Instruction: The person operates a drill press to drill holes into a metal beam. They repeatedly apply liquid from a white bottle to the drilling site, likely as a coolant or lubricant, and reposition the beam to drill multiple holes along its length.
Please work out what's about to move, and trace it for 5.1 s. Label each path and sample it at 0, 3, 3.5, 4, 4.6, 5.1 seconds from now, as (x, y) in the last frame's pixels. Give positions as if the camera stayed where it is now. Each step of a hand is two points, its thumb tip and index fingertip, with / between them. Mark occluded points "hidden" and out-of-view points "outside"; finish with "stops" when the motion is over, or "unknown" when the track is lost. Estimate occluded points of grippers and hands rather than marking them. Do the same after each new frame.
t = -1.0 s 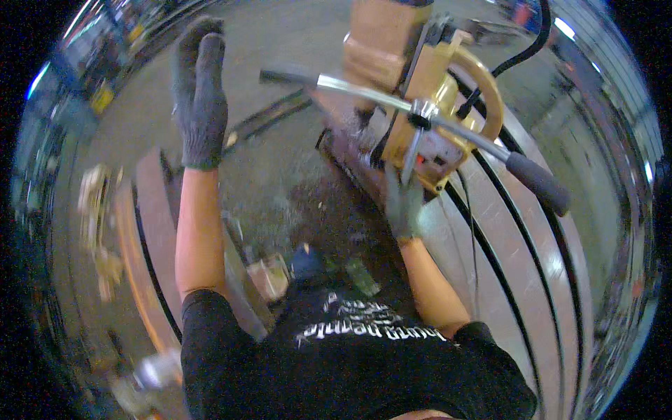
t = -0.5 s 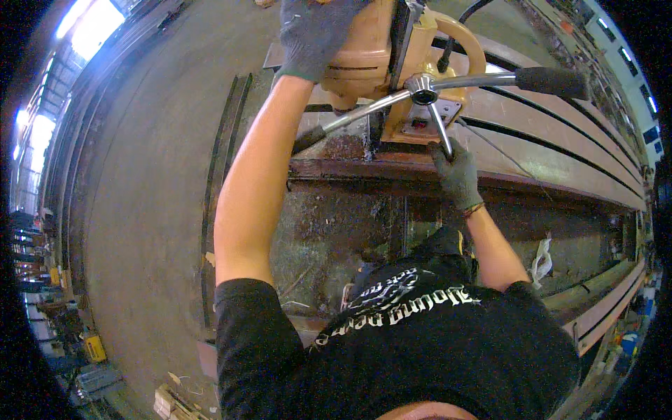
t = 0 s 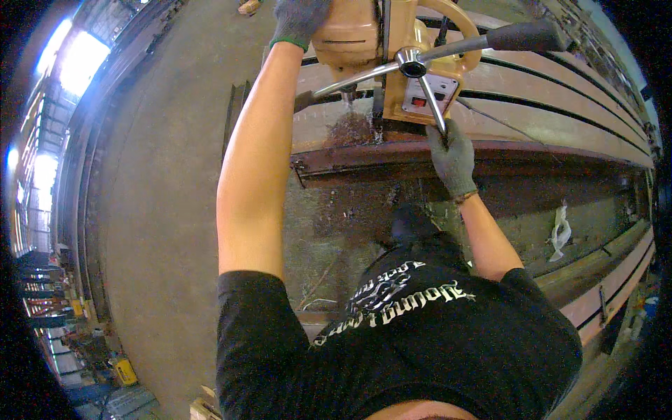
yellow magnetic drill press with three-spoke feed handle: (404, 52) (352, 87) (417, 81) (412, 68) (396, 58) (382, 65)
right hand: (429, 128)/(438, 128) (470, 89)/(489, 99) (488, 88)/(499, 79) (483, 82)/(495, 81) (455, 64)/(478, 77) (460, 60)/(489, 75)

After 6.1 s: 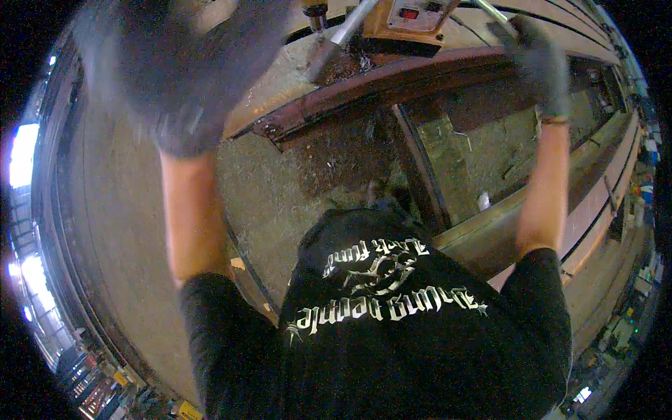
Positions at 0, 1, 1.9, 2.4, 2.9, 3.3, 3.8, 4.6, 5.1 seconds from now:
yellow magnetic drill press with three-spoke feed handle: (399, 17) (397, 3) outside outside outside outside outside outside outside
white plastic coolant bottle: hidden hidden (567, 316) (551, 324) (538, 323) (546, 217) (370, 141) (385, 147) (379, 149)
right hand: (498, 27)/(507, 24) (350, 61)/(357, 58) (592, 99)/(591, 95) (562, 307)/(562, 313) (530, 305)/(527, 318) (539, 220)/(536, 215) (361, 136)/(355, 137) (377, 139)/(368, 146) (373, 142)/(363, 144)

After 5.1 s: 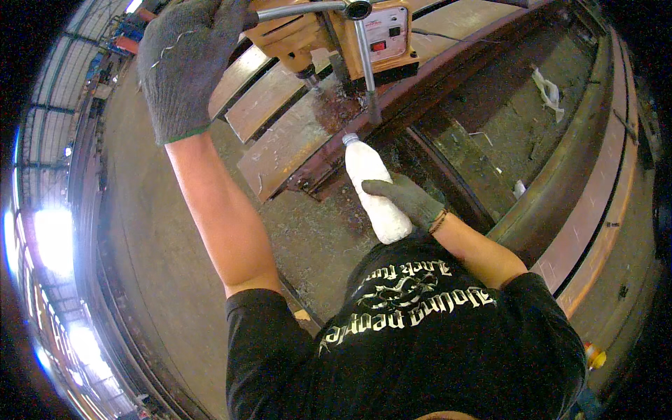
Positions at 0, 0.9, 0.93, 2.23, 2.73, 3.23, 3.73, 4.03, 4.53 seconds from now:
yellow magnetic drill press with three-spoke feed handle: (349, 29) (345, 32) (343, 31) (324, 23) (320, 25) (317, 25) (324, 30) (317, 33) (321, 22)
white plastic coolant bottle: (376, 190) (378, 191) (378, 190) (384, 180) (384, 181) (375, 182) (290, 162) (270, 138) (263, 159)
left hand: outside/(235, 8) outside/(236, 16) outside/(235, 16) (283, 5)/(262, 23) (276, 9)/(255, 26) (243, 9)/(231, 36) (246, 11)/(228, 39) (243, 11)/(228, 39) (242, 8)/(230, 34)
right hand: (366, 186)/(365, 188) (368, 189)/(369, 192) (368, 188)/(369, 190) (383, 164)/(378, 167) (386, 165)/(382, 168) (371, 176)/(368, 168) (293, 185)/(291, 139) (261, 159)/(260, 116) (286, 91)/(286, 77)

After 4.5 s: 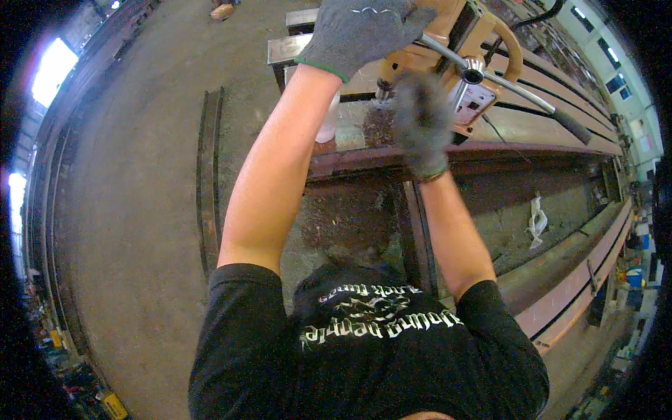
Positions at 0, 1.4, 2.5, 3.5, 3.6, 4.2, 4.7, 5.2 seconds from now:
yellow magnetic drill press with three-spoke feed handle: (462, 63) (450, 89) (437, 97) (430, 96) (432, 97) (434, 93) (432, 89) (450, 51)
white plastic coolant bottle: (329, 121) (385, 175) (396, 188) (393, 189) (394, 190) (394, 189) (392, 189) (381, 195)
left hand: (428, 10)/(394, 14) (372, 161)/(391, 166) (383, 168)/(402, 178) (382, 170)/(402, 179) (381, 170)/(400, 177) (381, 170)/(402, 179) (377, 175)/(404, 188) (358, 179)/(392, 180)
right hand: (392, 85)/(396, 76) (298, 19)/(320, 17) (291, 26)/(324, 37) (288, 29)/(321, 39) (285, 31)/(316, 39) (285, 32)/(314, 38) (283, 36)/(305, 33) (271, 50)/(288, 40)

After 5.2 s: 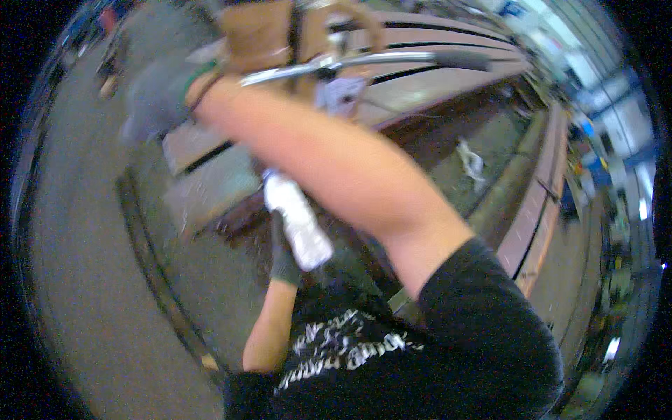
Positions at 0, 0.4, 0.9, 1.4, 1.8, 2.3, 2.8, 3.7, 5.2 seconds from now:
yellow magnetic drill press with three-spoke feed handle: (310, 55) (300, 67) (326, 58) (315, 65) stops
left hand: (272, 213)/(303, 202) (270, 212)/(302, 202) (281, 209)/(312, 210) stops
right hand: (137, 131)/(153, 110) (127, 143)/(136, 119) (134, 136)/(148, 113) (136, 131)/(161, 112) (136, 129)/(162, 111) (136, 138)/(158, 116) (136, 135)/(157, 115) (152, 125)/(162, 115) (146, 136)/(173, 124)

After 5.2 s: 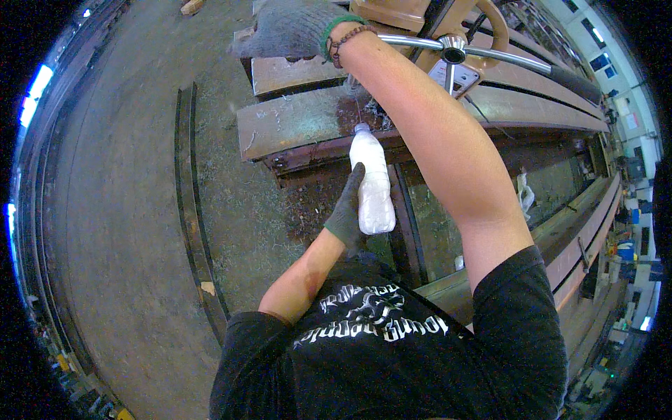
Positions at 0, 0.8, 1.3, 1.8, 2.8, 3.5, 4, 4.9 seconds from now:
yellow magnetic drill press with three-spoke feed handle: (441, 37) (442, 34) (442, 35) (440, 35) (435, 31) (431, 44) (430, 58) (427, 51)
white plastic coolant bottle: (372, 181) (370, 180) (371, 179) (351, 177) (351, 182) (367, 185) (261, 128) (243, 108)
left hand: (357, 164)/(381, 172) (357, 166)/(380, 169) (357, 165)/(380, 171) (337, 165)/(362, 169) (342, 167)/(362, 173) (361, 175)/(376, 180) (275, 126)/(257, 116) (269, 108)/(234, 97)
right hand: (240, 45)/(270, 44) (237, 48)/(268, 45) (237, 54)/(268, 50) (266, 42)/(263, 44) (243, 57)/(271, 50) (271, 91)/(281, 76) (575, 80)/(568, 75) (441, 104)/(433, 86)

